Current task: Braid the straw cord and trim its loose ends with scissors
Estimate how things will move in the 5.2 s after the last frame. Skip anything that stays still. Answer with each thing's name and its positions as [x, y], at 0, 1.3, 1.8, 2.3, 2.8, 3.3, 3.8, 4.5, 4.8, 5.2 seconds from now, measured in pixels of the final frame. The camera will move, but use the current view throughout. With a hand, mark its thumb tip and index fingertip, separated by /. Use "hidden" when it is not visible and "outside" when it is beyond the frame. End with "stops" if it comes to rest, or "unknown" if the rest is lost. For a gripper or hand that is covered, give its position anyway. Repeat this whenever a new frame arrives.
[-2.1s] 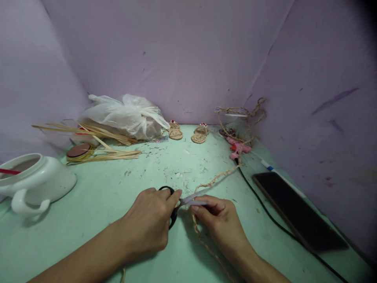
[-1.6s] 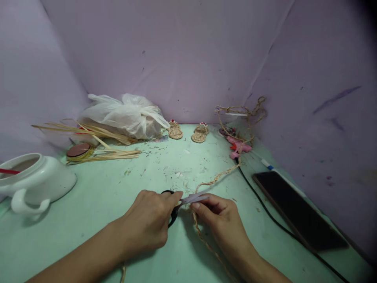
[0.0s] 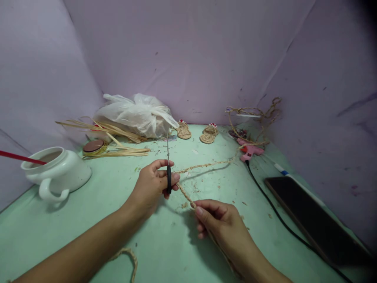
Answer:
black-handled scissors: [169, 167] [183, 188] [184, 188] [184, 188] [184, 189] [184, 192] [174, 176] [179, 182] [187, 194] [207, 221]
braided straw cord: [185, 194] [220, 193] [219, 193] [218, 194] [218, 194] [217, 193] [212, 196] [188, 202] [192, 201] [216, 217]
left hand: [183, 173]/[173, 165] [169, 196]/[182, 180] [170, 196]/[183, 181] [172, 195]/[184, 181] [171, 196]/[185, 181] [171, 201]/[186, 186] [183, 188]/[177, 176] [193, 193]/[184, 181] [198, 208]/[192, 192] [205, 244]/[207, 227]
right hand: [192, 206]/[191, 209] [217, 186]/[215, 184] [216, 186]/[214, 183] [216, 187]/[213, 183] [215, 187]/[212, 184] [215, 187]/[212, 183] [211, 190]/[210, 189] [187, 221]/[192, 219] [207, 192]/[201, 191] [214, 190]/[214, 199]

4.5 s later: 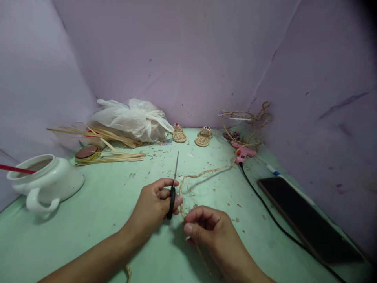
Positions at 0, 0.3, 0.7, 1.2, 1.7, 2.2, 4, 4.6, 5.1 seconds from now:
black-handled scissors: [173, 187] [181, 199] [200, 226] [186, 205] [188, 206] [185, 203] hidden [167, 179] [187, 204]
braided straw cord: [182, 208] [186, 206] [209, 222] [196, 205] [200, 214] [196, 206] [164, 177] [193, 162] [197, 179]
left hand: [187, 198]/[178, 186] [192, 213]/[186, 197] [199, 250]/[201, 232] [196, 226]/[191, 208] [197, 226]/[191, 206] [194, 222]/[189, 204] unknown
right hand: [181, 227]/[187, 225] [200, 196]/[195, 196] [207, 194]/[207, 203] [205, 197]/[201, 189] [202, 200]/[201, 204] [207, 194]/[206, 189] [218, 157]/[212, 156] [192, 146]/[194, 142] [187, 187]/[189, 196]

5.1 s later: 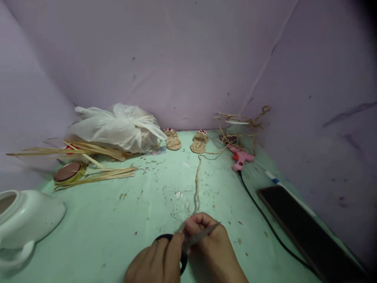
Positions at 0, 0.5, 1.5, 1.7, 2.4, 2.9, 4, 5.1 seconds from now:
black-handled scissors: [187, 244] [183, 237] [175, 226] [174, 225] [166, 216] [178, 228] [175, 230] [174, 228]
braided straw cord: [196, 206] [191, 219] [199, 221] [199, 223] [200, 223] [201, 224] [197, 228] [195, 232]
right hand: [186, 220]/[188, 226] [189, 227]/[189, 222] [196, 227]/[193, 221] [196, 227]/[192, 222] [197, 226]/[198, 223] [198, 226]/[191, 217] [196, 233]/[186, 216] [196, 244]/[183, 221]

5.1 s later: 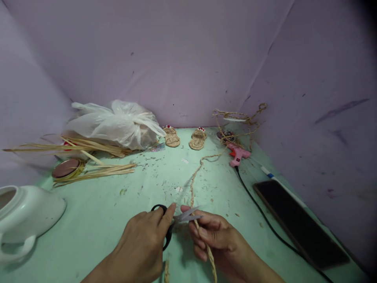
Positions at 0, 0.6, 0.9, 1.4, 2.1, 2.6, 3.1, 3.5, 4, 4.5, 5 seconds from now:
black-handled scissors: [174, 220] [165, 208] [162, 205] [163, 202] [172, 215] [173, 223] [164, 212] [174, 220] [176, 223] [176, 215] [176, 219]
braided straw cord: [196, 222] [193, 219] [179, 234] [171, 235] [187, 223] [200, 219] [195, 218] [181, 238] [184, 236] [199, 220] [197, 222]
left hand: [151, 241]/[176, 207] [161, 224]/[173, 208] [173, 215]/[170, 201] [175, 218]/[168, 202] [166, 226]/[172, 206] [155, 236]/[174, 214] [161, 227]/[168, 212] [187, 236]/[179, 218] [192, 242]/[182, 222] [161, 239]/[176, 213] [159, 227]/[178, 207]
right hand: [197, 231]/[183, 212] [196, 232]/[182, 211] [184, 270]/[168, 229] [174, 256]/[173, 250] [186, 229]/[184, 226] [195, 218]/[193, 217] [194, 221]/[189, 224] [176, 254]/[184, 258] [187, 230]/[183, 229] [199, 216]/[200, 215] [197, 222]/[195, 220]

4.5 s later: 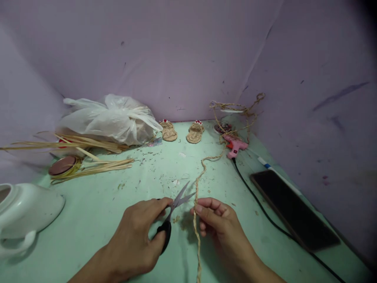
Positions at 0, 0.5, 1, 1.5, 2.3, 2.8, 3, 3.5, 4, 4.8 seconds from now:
black-handled scissors: [173, 207] [173, 210] [173, 213] [173, 216] [165, 205] [170, 212] [169, 209] [175, 213] [174, 211] [175, 217]
braided straw cord: [195, 210] [193, 212] [192, 217] [193, 217] [191, 215] [178, 227] [177, 227] [186, 220] [192, 215] [192, 216]
left hand: [158, 230]/[173, 205] [156, 218]/[174, 199] [152, 225]/[175, 203] [155, 232]/[178, 206] [172, 221]/[172, 204] [180, 227]/[176, 210] [181, 228]/[175, 209] [173, 232]/[179, 213] [159, 229]/[176, 200] [159, 234]/[180, 211]
right hand: [195, 206]/[196, 205] [192, 212]/[191, 211] [192, 215]/[191, 216] [192, 216]/[191, 218] [183, 222]/[186, 218] [177, 233]/[178, 239] [179, 233]/[178, 236] [184, 219]/[182, 216] [189, 216]/[183, 208] [189, 216]/[183, 215]

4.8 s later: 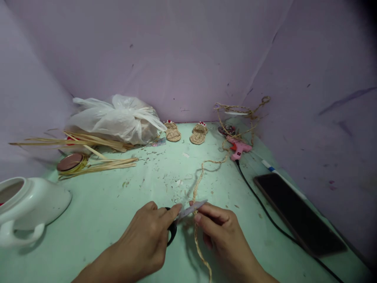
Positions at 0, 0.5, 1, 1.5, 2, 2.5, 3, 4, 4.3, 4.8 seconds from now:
black-handled scissors: [178, 216] [180, 214] [177, 208] [178, 212] [176, 212] [179, 212] [178, 214] [178, 210] [176, 207] [174, 206]
braided straw cord: [196, 215] [190, 217] [197, 212] [196, 216] [195, 217] [196, 219] [195, 220] [204, 208] [201, 208] [199, 211]
left hand: [162, 232]/[184, 210] [191, 235]/[189, 216] [162, 232]/[179, 203] [160, 223]/[181, 199] [155, 219]/[179, 202] [159, 225]/[181, 199] [155, 224]/[179, 202] [158, 223]/[179, 203] [157, 215]/[176, 197] [155, 214]/[175, 197]
right hand: [193, 215]/[186, 214] [189, 220]/[184, 219] [192, 211]/[186, 211] [192, 216]/[183, 214] [193, 218]/[184, 211] [191, 219]/[182, 213] [190, 221]/[185, 221] [194, 211]/[195, 197] [194, 211]/[195, 198] [193, 217]/[197, 195]

